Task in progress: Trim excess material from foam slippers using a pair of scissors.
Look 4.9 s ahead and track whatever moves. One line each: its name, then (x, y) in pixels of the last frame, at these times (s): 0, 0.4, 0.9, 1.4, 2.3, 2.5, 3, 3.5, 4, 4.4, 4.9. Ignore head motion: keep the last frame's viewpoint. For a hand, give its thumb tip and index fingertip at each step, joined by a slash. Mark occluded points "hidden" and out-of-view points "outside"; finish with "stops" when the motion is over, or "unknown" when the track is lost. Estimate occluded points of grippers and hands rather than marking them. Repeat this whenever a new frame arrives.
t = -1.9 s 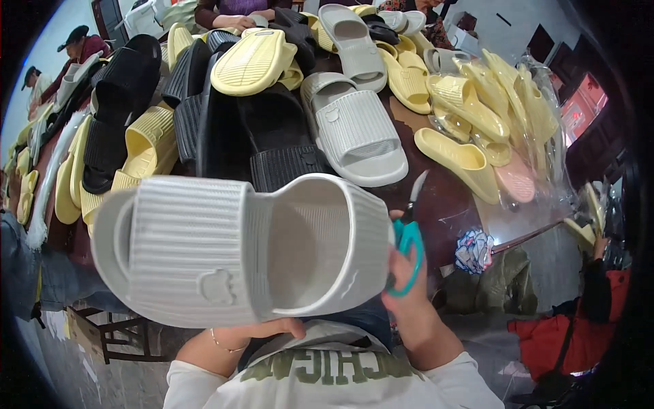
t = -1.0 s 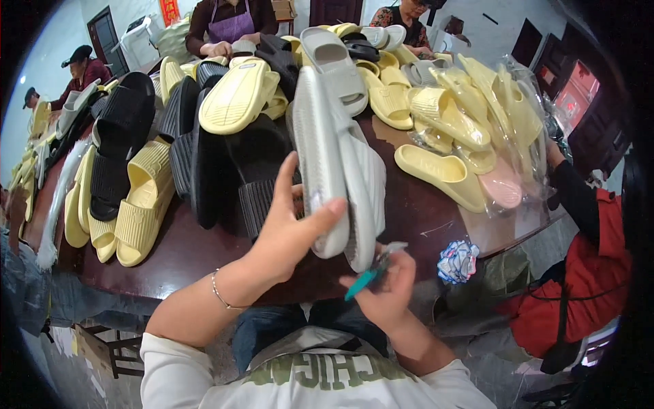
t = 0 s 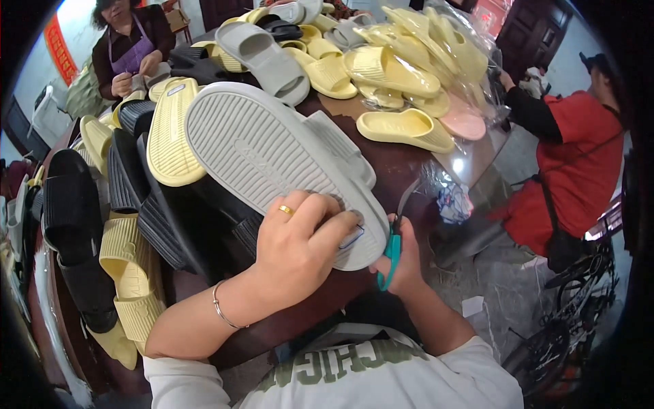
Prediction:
teal-handled scissors: (393, 241) (401, 241) (399, 204) (390, 201) (414, 227) (408, 259) (480, 214) (441, 216) (429, 216) (423, 214) (422, 212)
grey foam slipper: (284, 172) (299, 178) (301, 160) (298, 156) (302, 183) (260, 147) (264, 155) (268, 134) stops
grey foam slipper: (335, 164) (341, 159) (350, 154) (352, 155) (357, 203) (344, 229) (400, 165) (340, 213) (334, 221) (330, 221) (325, 221)
blue-bordered white sticker: (350, 238) (365, 228) (485, 245) hidden hidden hidden hidden hidden hidden hidden hidden
blue-bordered white sticker: hidden hidden hidden hidden hidden hidden (359, 115) (271, 200) (270, 205) (267, 215) (271, 219)
left hand: (340, 233)/(350, 218) (348, 221)/(356, 215) (469, 243)/(477, 227) (446, 205)/(450, 189) (316, 230)/(322, 190) (278, 201)/(288, 160) (230, 227)/(241, 185) (260, 191)/(258, 178) (267, 199)/(263, 188) (258, 208)/(252, 200) (257, 213)/(255, 202)
right hand: (367, 255)/(382, 221) (376, 254)/(389, 221) (384, 218)/(393, 198) (374, 214)/(375, 191) (388, 247)/(401, 213) (388, 267)/(404, 234) (462, 221)/(466, 195) (422, 233)/(428, 202) (411, 229)/(417, 203) (405, 224)/(409, 198) (405, 222)/(409, 196)

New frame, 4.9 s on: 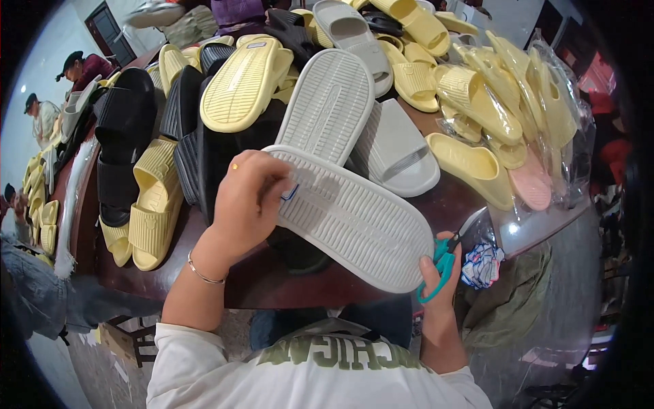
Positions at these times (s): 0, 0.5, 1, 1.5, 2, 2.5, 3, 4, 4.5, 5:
teal-handled scissors: (446, 256) (435, 247) (446, 239) (458, 257) (462, 280) (392, 284) (390, 256) (405, 216) (408, 218) (426, 195)
grey foam slipper: (323, 115) (323, 115) (323, 115) (323, 115) (272, 112) (290, 128) (301, 122) (64, 156) (88, 170) (84, 172)
grey foam slipper: (349, 219) (338, 209) (347, 201) (387, 190) (390, 186) (354, 196) (361, 173) (78, 192) (90, 193) (84, 194)
grey foam slipper: (399, 148) (399, 148) (399, 148) (399, 148) (399, 148) (399, 148) (399, 148) (399, 148) (399, 148) (381, 142)
left hand: (280, 182)/(280, 171) (415, 315)/(439, 307) (481, 278)/(492, 263) (404, 227)/(435, 186) (287, 163)/(258, 108) (326, 192)/(283, 133) (341, 211)/(293, 145) (66, 227)/(66, 205) (84, 217)/(86, 208) (201, 222)/(193, 194)
right hand: (424, 257)/(442, 233) (411, 250)/(431, 228) (416, 246)/(437, 224) (437, 250)/(451, 233) (438, 269)/(459, 252) (358, 279)/(389, 260) (353, 252)/(383, 236) (377, 228)/(398, 192) (379, 218)/(402, 192) (404, 191)/(429, 171)

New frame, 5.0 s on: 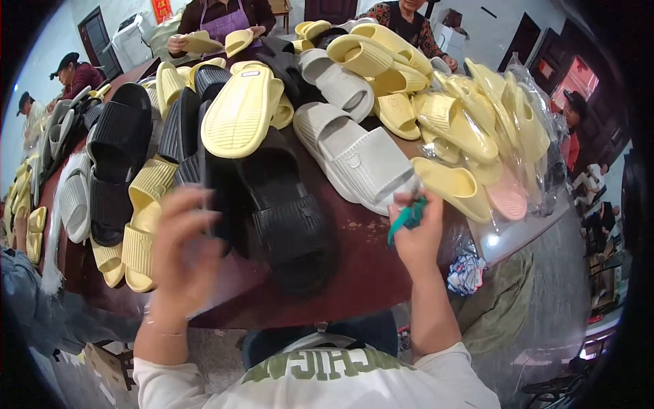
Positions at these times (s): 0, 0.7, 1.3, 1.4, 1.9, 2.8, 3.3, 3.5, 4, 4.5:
teal-handled scissors: (411, 215) (446, 231) (427, 269) (427, 268) (426, 270) (424, 266) (428, 258) (427, 257) (424, 266) (452, 278)
grey foam slipper: (327, 133) (343, 152) (335, 173) (334, 174) (334, 176) (333, 173) (330, 173) (329, 175) (330, 161) (297, 125)
grey foam slipper: (370, 169) (411, 192) (393, 222) (392, 222) (391, 222) (390, 215) (383, 218) (383, 218) (392, 227) (377, 197)
blue-bordered white sticker: hidden (363, 176) (350, 206) (350, 205) (347, 211) (398, 278) hidden hidden hidden hidden
left hand: (210, 244)/(205, 216) (344, 234)/(360, 204) (344, 204)/(344, 189) (343, 204)/(343, 192) (338, 205)/(336, 201) (392, 279)/(396, 264) (480, 289)/(482, 279) (467, 287)/(473, 275) (388, 234)/(407, 209) (309, 166)/(309, 152)
right hand: (391, 213)/(414, 193) (422, 225)/(444, 217) (401, 266)/(423, 251) (400, 267)/(423, 250) (398, 270)/(421, 250) (399, 265)/(421, 250) (395, 263)/(419, 244) (395, 262)/(420, 243) (398, 262)/(421, 246) (440, 265)/(452, 255)

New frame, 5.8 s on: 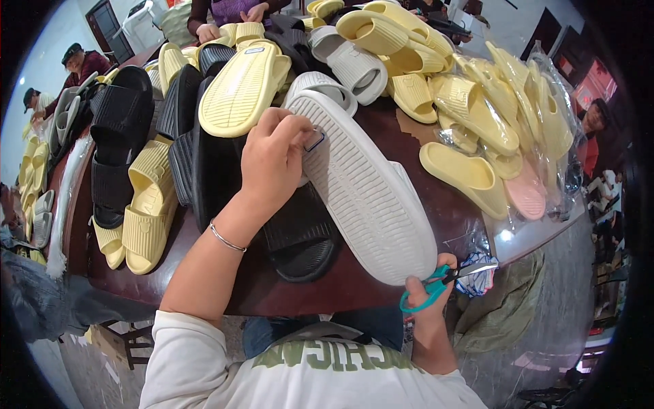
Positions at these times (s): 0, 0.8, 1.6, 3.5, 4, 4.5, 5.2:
teal-handled scissors: (439, 281) (448, 246) (446, 259) (419, 267) (374, 235) (383, 246) (425, 229)
grey foam slipper: (319, 94) (319, 94) (319, 94) (311, 123) (332, 108) (331, 117) (145, 74)
grey foam slipper: (363, 189) (371, 179) (384, 185) (367, 174) (359, 160) (361, 169) (140, 125)
blue-bordered white sticker: (314, 139) (463, 306) hidden hidden hidden hidden hidden
left hand: (304, 135)/(307, 130) (463, 301)/(472, 287) (477, 295)/(492, 279) (308, 172)/(289, 120) (326, 187)/(313, 133) (337, 203)/(320, 146) (113, 153)/(104, 132)
right hand: (409, 279)/(435, 261) (428, 252)/(444, 239) (420, 253)/(435, 240) (385, 253)/(407, 245) (359, 229)/(372, 215) (363, 242)/(380, 231) (398, 220)/(424, 204)

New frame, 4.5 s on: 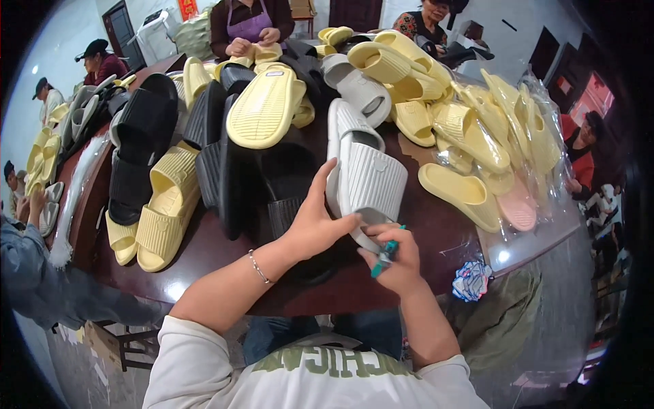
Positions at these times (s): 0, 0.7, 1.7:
teal-handled scissors: (387, 253) (425, 240) (318, 274)
grey foam slipper: (345, 138) (179, 82) (200, 75)
grey foam slipper: (370, 184) (169, 129) (179, 118)
left hand: (348, 213)/(335, 163) (141, 150)/(134, 130) (288, 233)/(292, 190)
right hand: (369, 250)/(385, 238) (401, 231)/(424, 217) (319, 284)/(313, 266)

